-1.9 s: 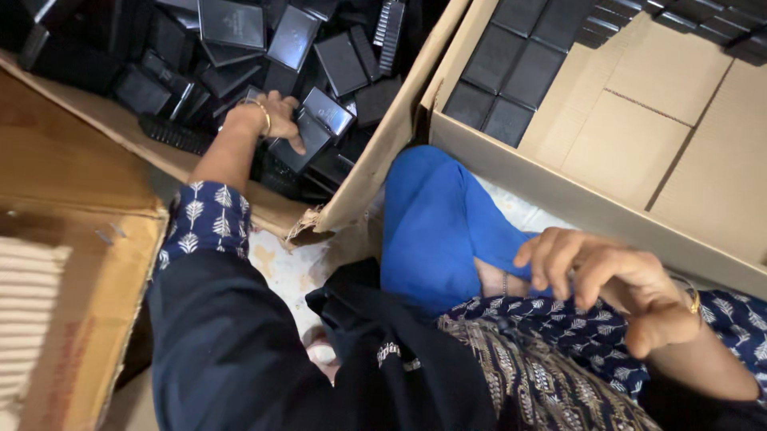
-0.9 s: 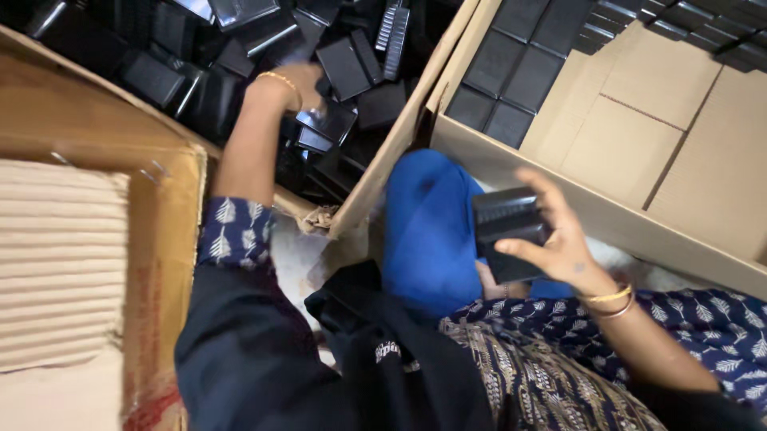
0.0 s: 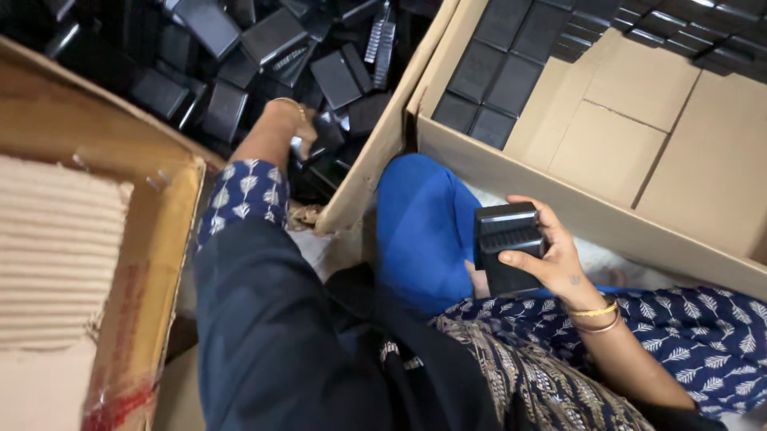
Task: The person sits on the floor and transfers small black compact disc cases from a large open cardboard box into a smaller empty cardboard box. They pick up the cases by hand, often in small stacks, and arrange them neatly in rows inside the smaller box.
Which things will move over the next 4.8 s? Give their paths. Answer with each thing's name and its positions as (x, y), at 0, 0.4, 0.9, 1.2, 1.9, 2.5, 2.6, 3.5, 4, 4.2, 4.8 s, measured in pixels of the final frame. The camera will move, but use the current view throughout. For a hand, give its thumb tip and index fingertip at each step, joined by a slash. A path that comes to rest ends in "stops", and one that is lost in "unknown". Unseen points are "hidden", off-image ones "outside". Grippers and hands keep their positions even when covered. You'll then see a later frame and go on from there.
stack of black plastic cases: (509, 247) (515, 248) (514, 243) (512, 235) (502, 243) (429, 249) (426, 255) (414, 269) (424, 277) (444, 283) (590, 124)
left hand: (306, 159)/(311, 122) (295, 37)/(298, 42) (355, 62)/(312, 50) (353, 75)/(323, 49) (454, 234)/(442, 176) (401, 259)/(398, 192) (399, 256)/(410, 198) (408, 246)/(417, 222) (400, 229)/(414, 218) (410, 246)/(426, 208) (443, 237)/(441, 224)
right hand: (501, 258)/(512, 202) (522, 245)/(517, 215) (523, 237)/(521, 212) (528, 229)/(520, 208) (516, 300)/(527, 231) (422, 301)/(449, 246) (412, 306)/(448, 241) (404, 308)/(444, 248) (424, 313)/(444, 230) (454, 335)/(482, 233) (593, 133)/(578, 122)

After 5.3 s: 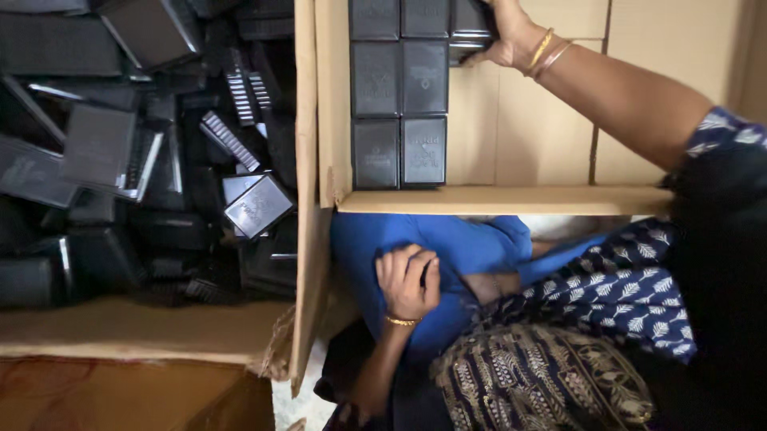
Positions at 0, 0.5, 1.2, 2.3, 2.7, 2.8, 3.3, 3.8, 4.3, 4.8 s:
stack of black plastic cases: (471, 26) (489, 25) stops
stack of black plastic cases: hidden hidden hidden hidden hidden hidden hidden (111, 108) (362, 127) (695, 152)
left hand: (434, 259)/(431, 253) (440, 257)/(437, 253) (478, 372)/(475, 376) unknown
right hand: outside/(456, 6) (510, 49)/(504, 18) (518, 200)/(523, 136) (525, 199)/(525, 165) (527, 195)/(521, 162) (527, 196)/(523, 162) (528, 195)/(531, 169) (526, 195)/(527, 170) (631, 171)/(712, 1) (708, 202)/(696, 117)

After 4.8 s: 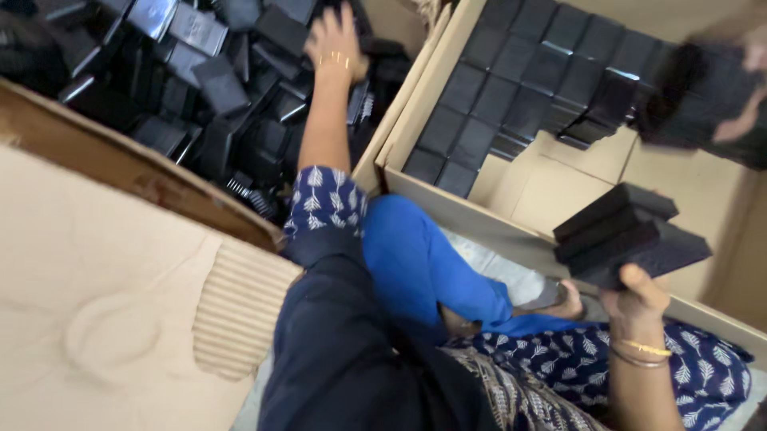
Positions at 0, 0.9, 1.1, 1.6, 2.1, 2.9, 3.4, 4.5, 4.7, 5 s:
stack of black plastic cases: (628, 237) (591, 322) (501, 323) (372, 288) (358, 300) (544, 195) (490, 168) (497, 159) stops
left hand: (366, 51)/outside (370, 18)/outside (449, 259)/(462, 239) (362, 268)/(376, 221) (328, 251)/(350, 240) (378, 231)/(367, 211) (405, 242)/(395, 221) (417, 236)/(412, 224) (418, 239)/(414, 227) (409, 239)/(406, 229)
right hand: (627, 270)/(636, 218) (551, 363)/(611, 276) (484, 368)/(535, 287) (370, 345)/(392, 277) (370, 351)/(390, 270) (540, 210)/(541, 172) (490, 157)/(518, 154) unknown

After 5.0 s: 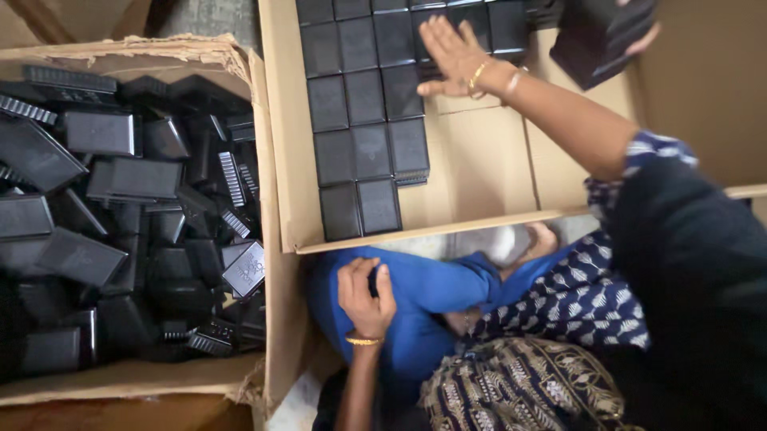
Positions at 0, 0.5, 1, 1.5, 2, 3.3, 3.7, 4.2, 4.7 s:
left hand: (382, 267)/(374, 260) (412, 254)/(403, 252) (344, 386)/(328, 390) (321, 369)/(311, 347) (260, 416)/(249, 390) (126, 224)/(32, 197) (181, 224)/(75, 178) (120, 198)/(100, 139) (411, 124)/(401, 78)
right hand: (415, 93)/(421, 28) (492, 249)/(464, 186) (503, 223)/(475, 166) (504, 224)/(479, 167) (502, 216)/(477, 165) (504, 223)/(480, 168) (503, 224)/(481, 169) (501, 222)/(480, 168) (462, 193)/(487, 100)

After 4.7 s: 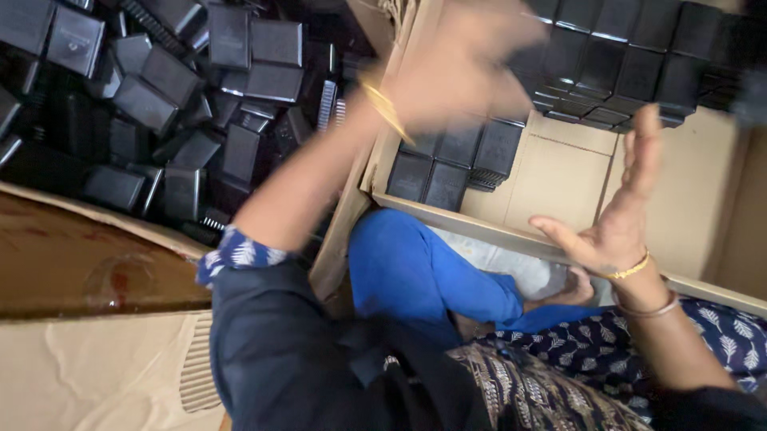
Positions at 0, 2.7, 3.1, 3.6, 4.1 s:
stack of black plastic cases: hidden (551, 249) (555, 283) (647, 186) (583, 204)
right hand: (535, 219)/(607, 143) (551, 277)/(579, 200) (551, 315)/(578, 251) (632, 208)/(636, 178) (571, 232)/(575, 182)

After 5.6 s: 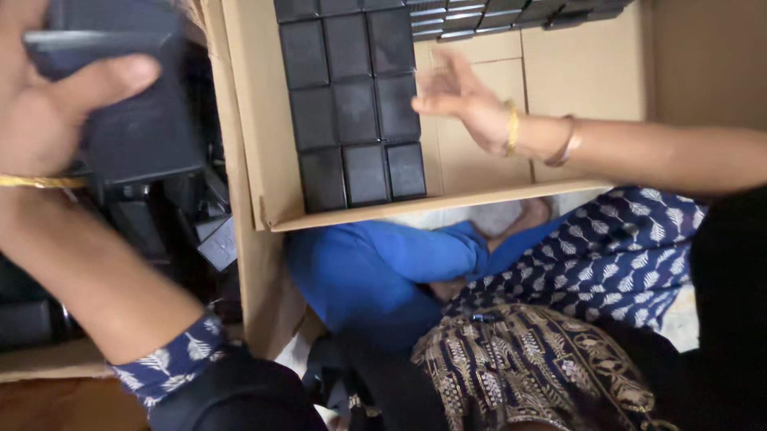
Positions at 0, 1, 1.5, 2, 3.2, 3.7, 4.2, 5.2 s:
stack of black plastic cases: (126, 96) (405, 167) (401, 159) stops
stack of black plastic cases: hidden hidden hidden hidden (81, 68) (66, 60) (227, 53) (632, 217)
left hand: (180, 76)/(136, 25) (310, 13)/(281, 9) (183, 93)/(133, 56) (157, 84)/(126, 47) (162, 115)/(89, 45) (147, 84)/(41, 39) (241, 121)/outside (593, 276)/(614, 157)
right hand: (420, 114)/(435, 57) (390, 149)/(405, 115) (482, 88)/(462, 83) (466, 123)/(455, 116) (458, 125)/(447, 120) (462, 121)/(451, 115) (502, 84)/outside (601, 290)/(708, 201)

